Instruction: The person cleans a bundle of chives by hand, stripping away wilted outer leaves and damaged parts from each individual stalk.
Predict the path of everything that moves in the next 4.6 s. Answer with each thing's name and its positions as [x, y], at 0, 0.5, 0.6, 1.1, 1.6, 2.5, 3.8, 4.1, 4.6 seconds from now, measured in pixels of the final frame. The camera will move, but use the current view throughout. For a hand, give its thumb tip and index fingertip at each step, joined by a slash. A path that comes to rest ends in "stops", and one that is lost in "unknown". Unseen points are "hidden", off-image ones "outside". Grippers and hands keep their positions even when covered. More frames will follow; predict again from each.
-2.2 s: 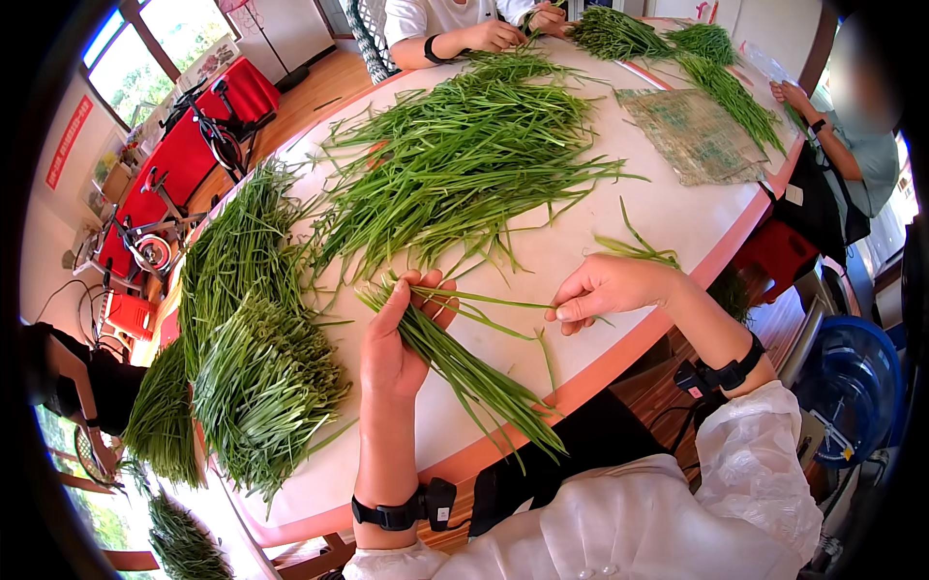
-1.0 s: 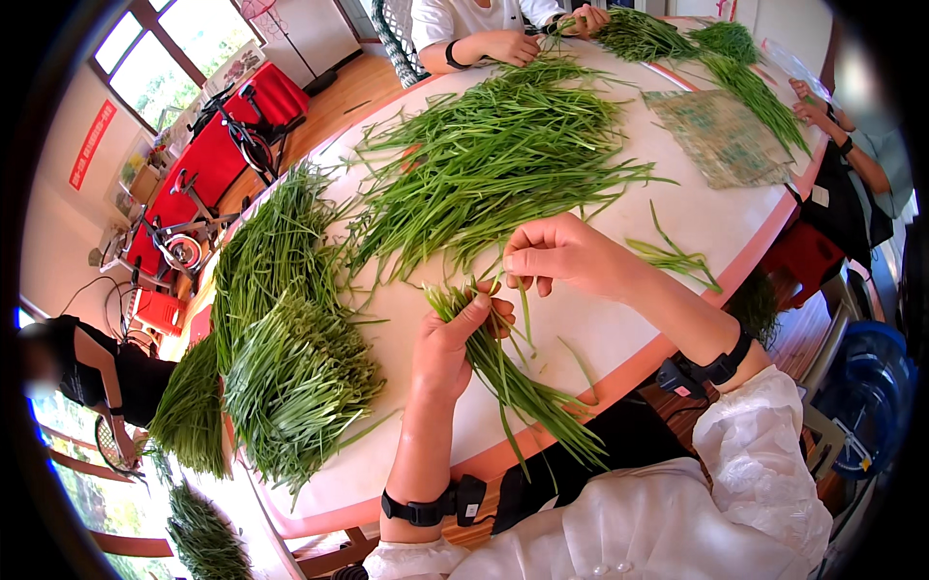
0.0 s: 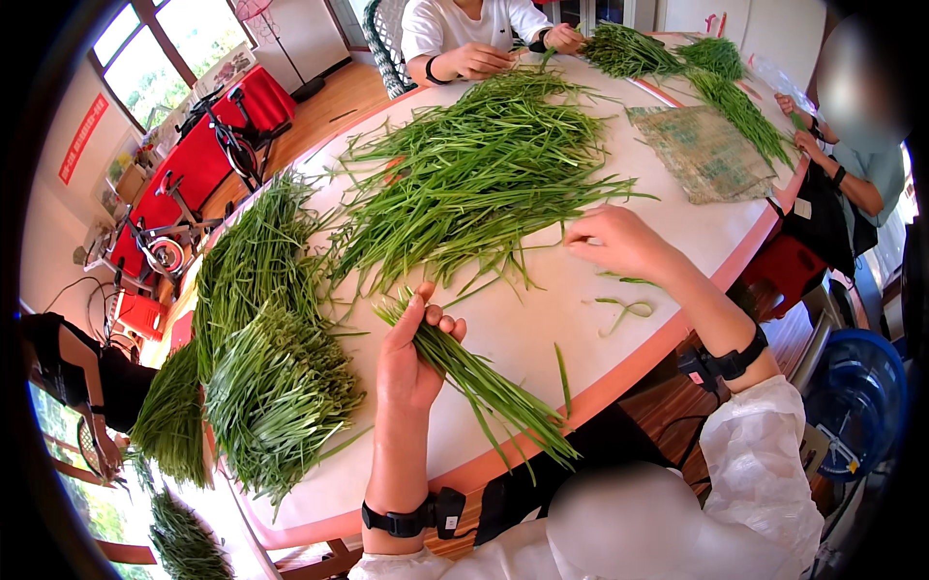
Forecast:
left hand: [412, 299]/[428, 287] [419, 303]/[433, 296] [424, 301]/[438, 294] [422, 299]/[436, 292] [425, 300]/[440, 294] [425, 303]/[440, 296] [435, 305]/[451, 297] stops
right hand: [577, 251]/[575, 244] [548, 264]/[545, 262] [575, 260]/[569, 258] [496, 292]/[497, 277] [588, 239]/[592, 242] [575, 245]/[573, 241] [595, 229]/[595, 224] [507, 227]/[503, 220] [527, 203]/[521, 200]

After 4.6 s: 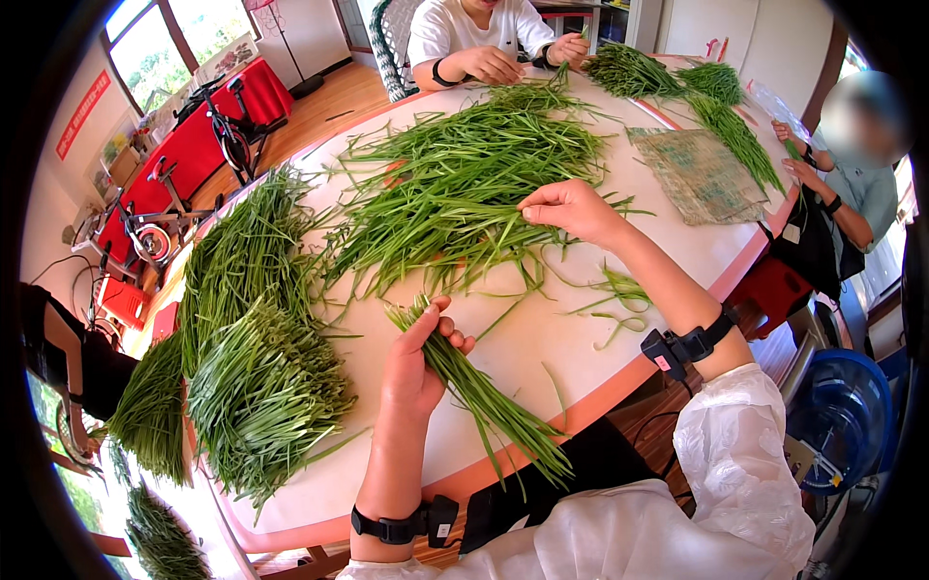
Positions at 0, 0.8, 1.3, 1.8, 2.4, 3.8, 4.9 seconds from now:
bundle of chives: [472, 386] [473, 388] [473, 389] [473, 389] [475, 387] [474, 395] [480, 403]
single chive stalk: hidden hidden hidden [543, 293] [542, 282] [501, 284] [507, 338]
right hand: [527, 215]/[521, 212] [548, 284]/[538, 276] [576, 292]/[567, 276] [544, 300]/[546, 292] [534, 286]/[534, 287] [518, 263]/[521, 281] [528, 267]/[508, 277]

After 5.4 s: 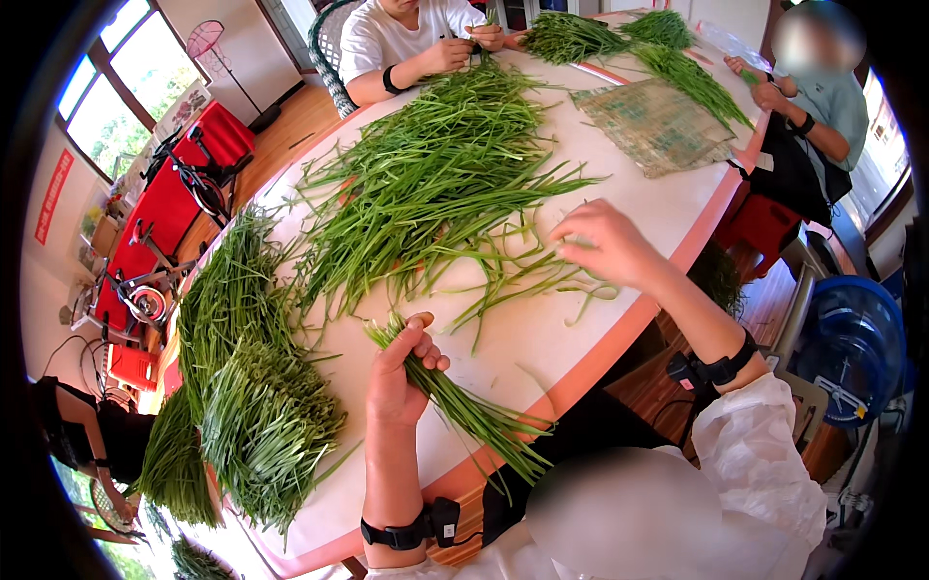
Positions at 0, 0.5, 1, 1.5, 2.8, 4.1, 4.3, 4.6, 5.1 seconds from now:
single chive stalk: hidden [544, 234] [573, 263] [474, 316] hidden hidden hidden hidden hidden
single chive stalk: hidden hidden hidden hidden hidden [495, 254] [564, 203] [596, 214] [472, 327]
right hand: [567, 251]/[561, 235] [548, 234]/[540, 236] [553, 241]/[545, 253] [481, 313]/[473, 317] [646, 173]/[643, 181] [516, 227]/[509, 228] [583, 152]/[574, 150] [582, 171]/[574, 175] [445, 314]/[437, 316]

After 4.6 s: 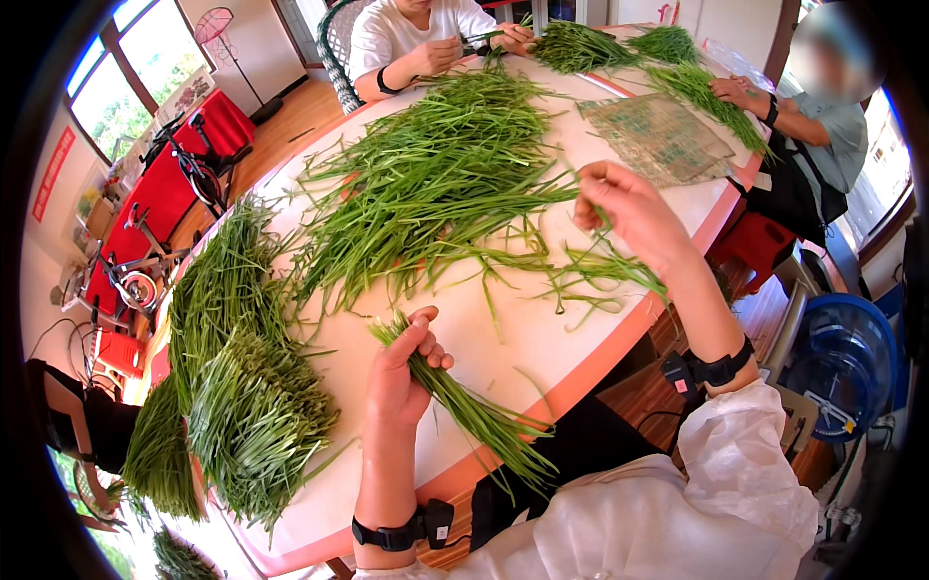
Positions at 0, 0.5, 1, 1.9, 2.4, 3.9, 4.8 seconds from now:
bundle of chives: [456, 397] [459, 395] [447, 379] [444, 391] [450, 397] stops
single chive stalk: [601, 223] [471, 329] [465, 328] hidden hidden hidden hidden
single chive stalk: hidden hidden hidden hidden [556, 292] [458, 352] [493, 358]
left hand: [418, 320]/[432, 311] [406, 314]/[419, 305] [379, 314]/[392, 305] [395, 312]/[415, 305] [401, 316]/[415, 307] [425, 321]/[434, 321] [419, 317]/[434, 305]
right hand: [590, 180]/[581, 184] [446, 315]/[438, 316] [547, 332]/[531, 333] [486, 237]/[490, 229] [561, 282]/[559, 278] [464, 281]/[466, 279] [456, 341]/[461, 355]

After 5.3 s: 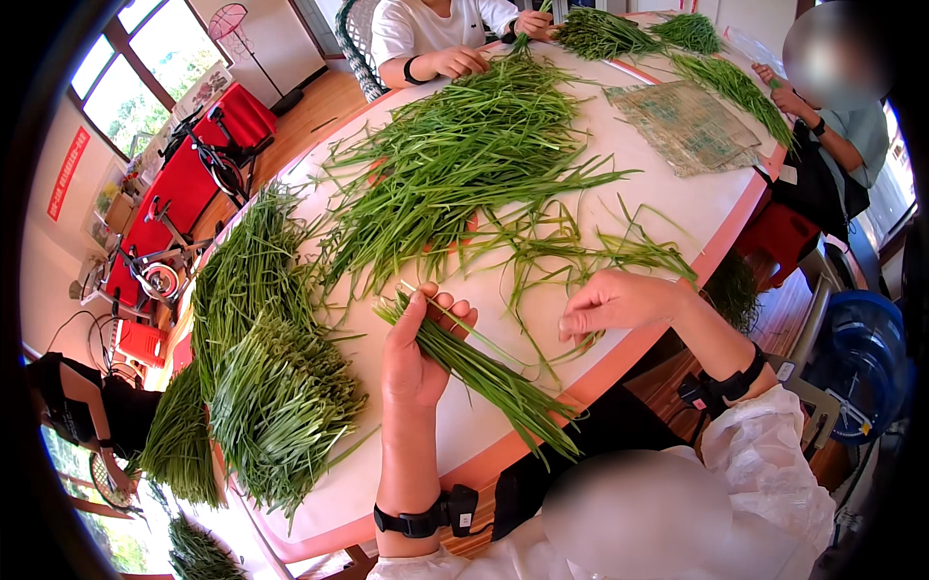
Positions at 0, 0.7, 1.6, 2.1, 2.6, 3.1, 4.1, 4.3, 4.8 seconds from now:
single chive stalk: hidden hidden [568, 291] [469, 314] [494, 316] [497, 336] hidden hidden hidden
left hand: [416, 294]/[434, 283] [427, 300]/[438, 281] [435, 300]/[445, 287] [440, 300]/[455, 289] [396, 297]/[412, 288] [409, 298]/[423, 294] [425, 300]/[439, 294] stops
right hand: [564, 327]/[571, 339] [534, 263]/[528, 262] [567, 301]/[566, 292] [485, 318]/[474, 315] [563, 322]/[545, 336] [576, 349]/[575, 357] [580, 260]/[571, 257] [584, 241]/[581, 238] [515, 208]/[511, 194]

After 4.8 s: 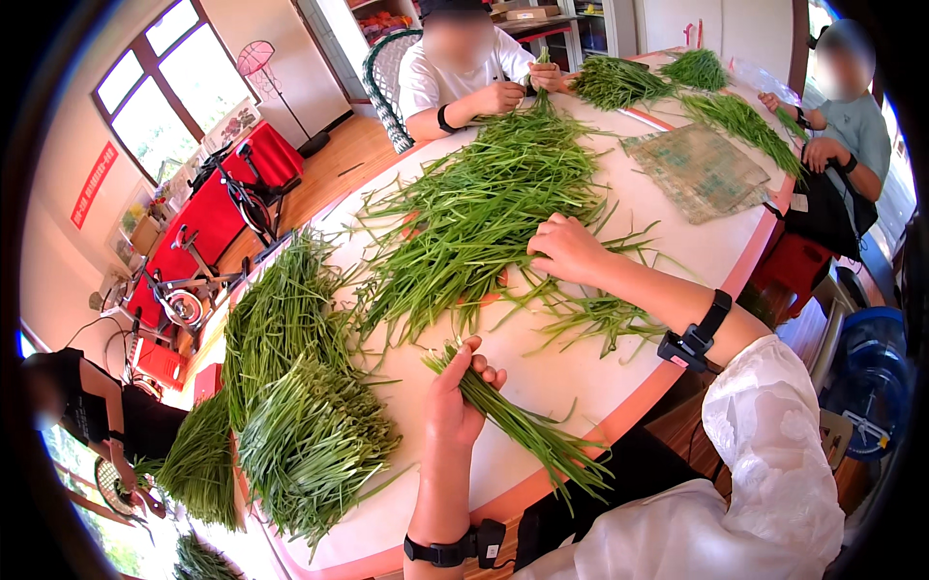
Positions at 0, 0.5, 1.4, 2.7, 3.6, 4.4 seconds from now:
single chive stalk: [531, 264] [506, 324] [530, 376] [535, 391] hidden hidden
single chive stalk: hidden hidden hidden [587, 319] [520, 368] hidden
left hand: [462, 349]/[475, 342] [460, 349]/[467, 336] [466, 345]/[473, 331] [474, 350]/[487, 337] [438, 346]/[448, 339] [438, 348]/[447, 334]
right hand: [538, 264]/[534, 251] [532, 327]/[523, 319] [504, 360]/[514, 354] [594, 312]/[599, 301] [573, 391]/[597, 387] [583, 262]/[582, 254]

